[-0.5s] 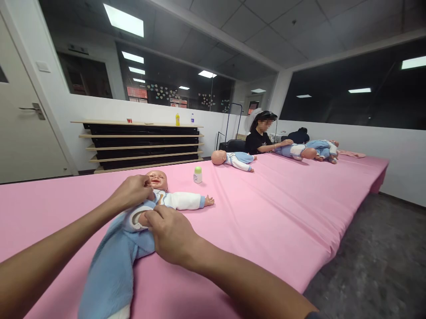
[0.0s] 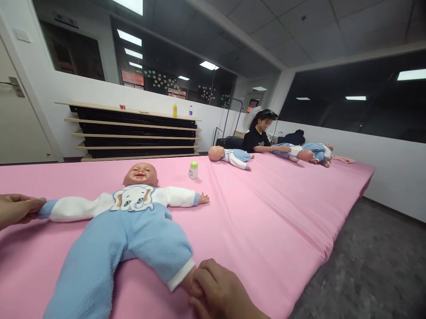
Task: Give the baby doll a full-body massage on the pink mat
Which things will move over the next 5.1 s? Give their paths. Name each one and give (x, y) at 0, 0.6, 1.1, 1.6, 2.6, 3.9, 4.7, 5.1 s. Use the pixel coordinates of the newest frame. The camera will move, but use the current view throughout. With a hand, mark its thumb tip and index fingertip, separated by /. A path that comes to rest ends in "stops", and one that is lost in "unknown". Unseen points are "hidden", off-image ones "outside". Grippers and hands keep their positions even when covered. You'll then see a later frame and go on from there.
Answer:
baby doll in blue and white elephant outfit: (130, 217) (126, 215) (128, 223) (116, 225) (130, 223) (127, 241) (132, 222) (134, 216)
right hand: (200, 296)/(196, 291) (153, 222)/(141, 223) (200, 294)/(193, 279) (169, 238)/(158, 230) (195, 314)/outside outside unknown

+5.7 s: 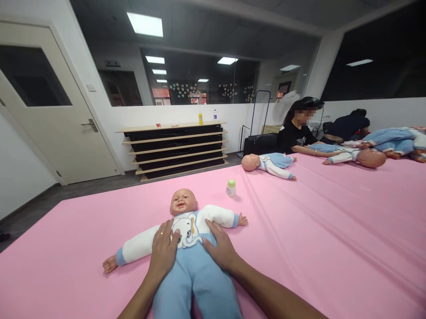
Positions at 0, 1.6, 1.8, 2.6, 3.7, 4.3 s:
baby doll in blue and white elephant outfit: (188, 250) hidden hidden (190, 239) (189, 251) (190, 254)

